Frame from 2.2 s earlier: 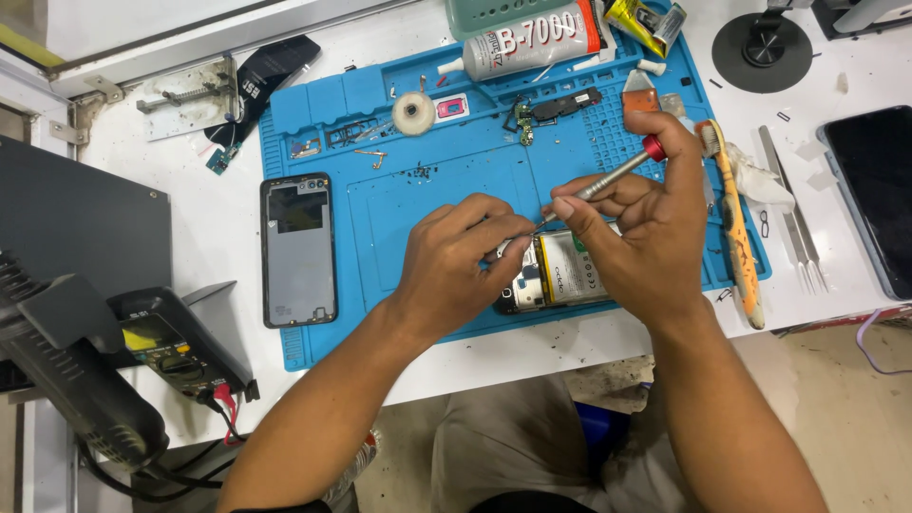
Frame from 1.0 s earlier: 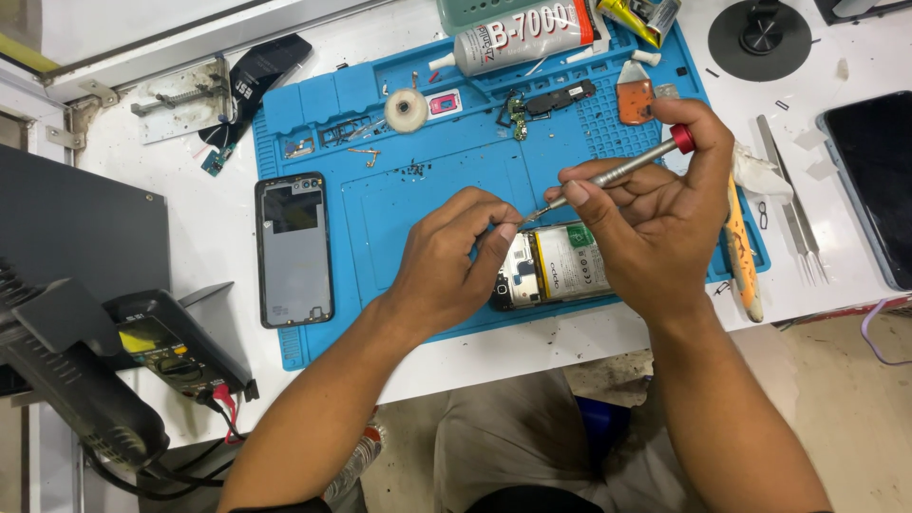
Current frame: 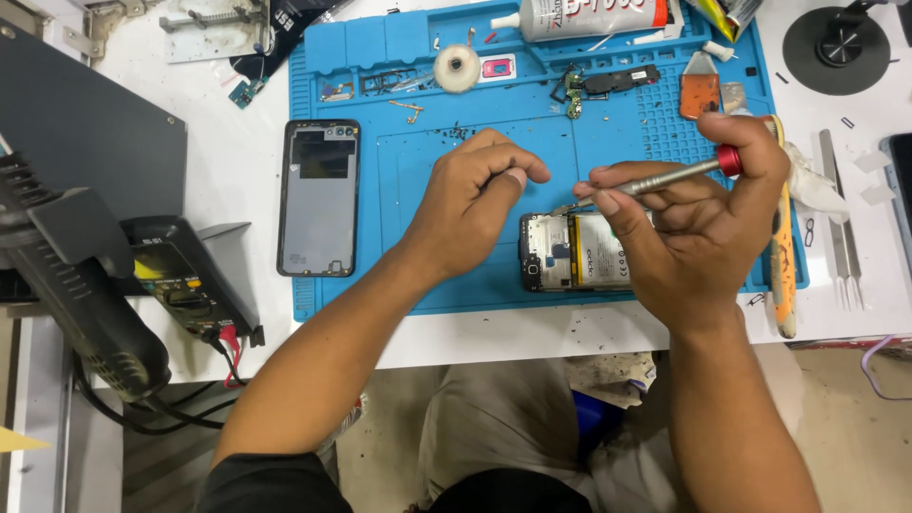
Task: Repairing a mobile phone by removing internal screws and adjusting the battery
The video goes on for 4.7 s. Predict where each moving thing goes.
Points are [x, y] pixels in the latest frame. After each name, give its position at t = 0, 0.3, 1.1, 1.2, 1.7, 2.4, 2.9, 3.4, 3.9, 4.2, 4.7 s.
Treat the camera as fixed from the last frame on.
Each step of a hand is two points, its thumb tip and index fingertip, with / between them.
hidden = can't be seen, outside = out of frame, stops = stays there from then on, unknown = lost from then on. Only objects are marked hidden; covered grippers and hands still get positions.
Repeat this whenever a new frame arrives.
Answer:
silver screwdriver with red cap: [648, 184] [642, 184] [589, 203] [584, 205] [580, 206] [567, 208] stops
left hand: [516, 173]/[548, 180] [514, 172]/[546, 175] [508, 170]/[541, 171] [508, 170]/[541, 171] [508, 170]/[540, 174] [518, 254]/[501, 218] [517, 230]/[497, 213] [517, 254]/[501, 221] stops
right hand: [605, 185]/[697, 135] [601, 188]/[685, 135] [562, 217]/[611, 160] [558, 219]/[600, 162] [554, 221]/[594, 166] [555, 226]/[580, 162] [554, 227]/[583, 161] [552, 225]/[573, 166] [548, 217]/[580, 166] [556, 218]/[573, 168] [547, 221]/[575, 176]

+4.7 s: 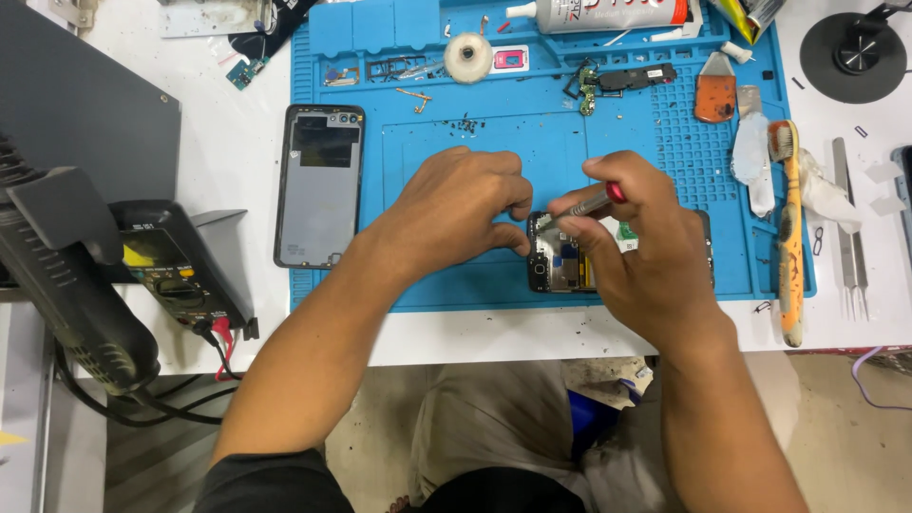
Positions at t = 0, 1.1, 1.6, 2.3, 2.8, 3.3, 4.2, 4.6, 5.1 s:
silver screwdriver with red cap: [580, 209] [585, 198] [597, 196] [613, 182] stops
left hand: [528, 252]/[513, 219] [529, 250]/[498, 232] stops
right hand: [562, 221]/[594, 176] [549, 219]/[600, 164] [563, 215]/[614, 154] [571, 199]/[637, 141] [568, 201]/[630, 141] [574, 198]/[633, 140] [575, 198]/[633, 141] [579, 196]/[638, 140] [572, 201]/[626, 144]

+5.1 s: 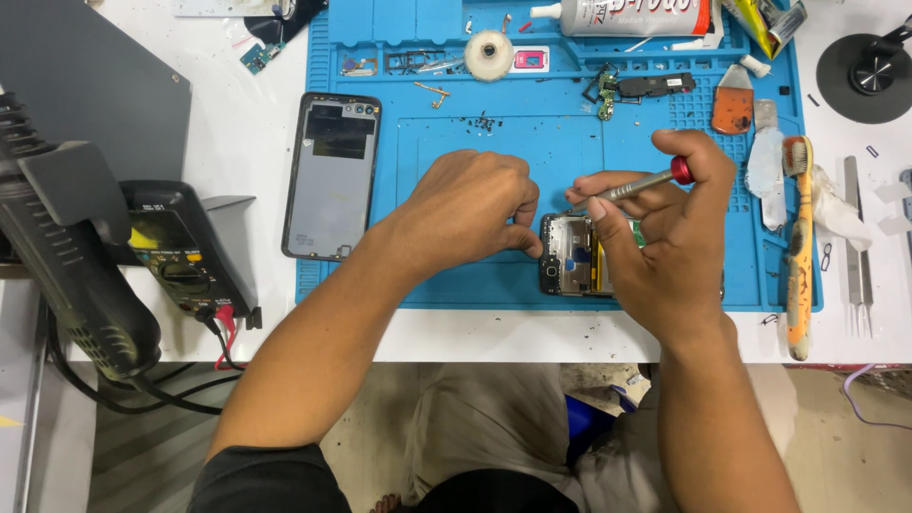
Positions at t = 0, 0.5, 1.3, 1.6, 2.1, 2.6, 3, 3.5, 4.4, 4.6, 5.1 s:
silver screwdriver with red cap: [628, 190] [602, 183] [620, 189] [608, 188] [610, 190] [621, 187] [617, 187] [625, 188] [620, 191] [637, 188] [697, 179]
left hand: [541, 253]/[511, 231] [538, 251]/[510, 231] [538, 252]/[508, 234] [537, 251]/[510, 231] [538, 255]/[522, 224] [552, 218]/[550, 220] [548, 215]/[551, 215] [559, 196]/[546, 207] [566, 188]/[570, 187] [569, 178]/[569, 183] [571, 178]/[577, 187]
right hand: [591, 205]/[651, 151] [569, 201]/[617, 148] [575, 200]/[638, 153] [577, 201]/[627, 149] [581, 204]/[631, 152] [587, 208]/[636, 148] [593, 206]/[631, 141] [588, 209]/[632, 141] [596, 203]/[633, 142] [603, 199]/[656, 134] [644, 184]/[758, 137]

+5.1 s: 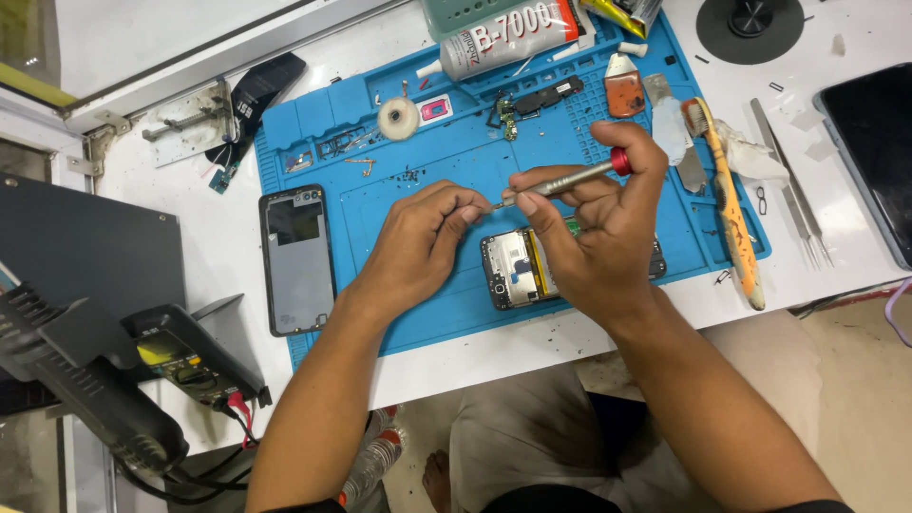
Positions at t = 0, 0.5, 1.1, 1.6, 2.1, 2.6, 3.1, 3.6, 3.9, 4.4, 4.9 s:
silver screwdriver with red cap: [559, 184] [555, 182] [541, 192] [482, 265] [473, 271] [464, 297] [461, 292] [470, 289] [475, 288] [667, 151] [655, 205]
left hand: [474, 207]/[488, 211] [472, 205]/[489, 217] [467, 207]/[497, 202] [453, 209]/[471, 191] [453, 210]/[474, 206] [454, 212]/[473, 208] [456, 212]/[475, 210] [458, 214]/[476, 210] [459, 213]/[478, 212] [514, 286]/[508, 215] [508, 317]/[509, 229]
right hand: [521, 199]/[589, 136] [526, 192]/[595, 137] [526, 189]/[590, 139] [501, 277]/[503, 202] [496, 279]/[490, 212] [500, 298]/[481, 254] [486, 301]/[486, 243] [502, 287]/[497, 252] [506, 297]/[495, 240] [673, 174]/[701, 104] [667, 219]/[660, 184]

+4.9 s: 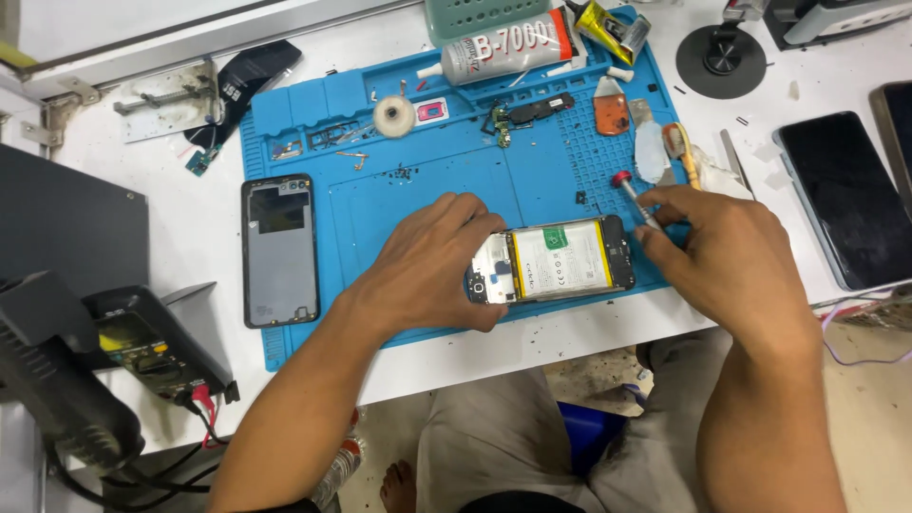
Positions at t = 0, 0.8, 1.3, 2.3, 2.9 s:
silver screwdriver with red cap: [646, 217] [604, 215] stops
opened phone with exposed battery: [551, 262] [542, 252] [485, 211] [467, 212] [428, 199]
dark phone back cover with grey inside: [279, 251] [279, 251] [279, 251] [302, 232] [522, 150]
left hand: [497, 319]/[503, 233] [505, 292]/[491, 164] [497, 243]/[527, 192] [413, 161]/[478, 158] [351, 152]/[454, 140]
right hand: [651, 233]/[645, 201] [571, 305]/[558, 204] [499, 274]/[528, 178] [268, 310]/[249, 308] [585, 238]/[586, 191]

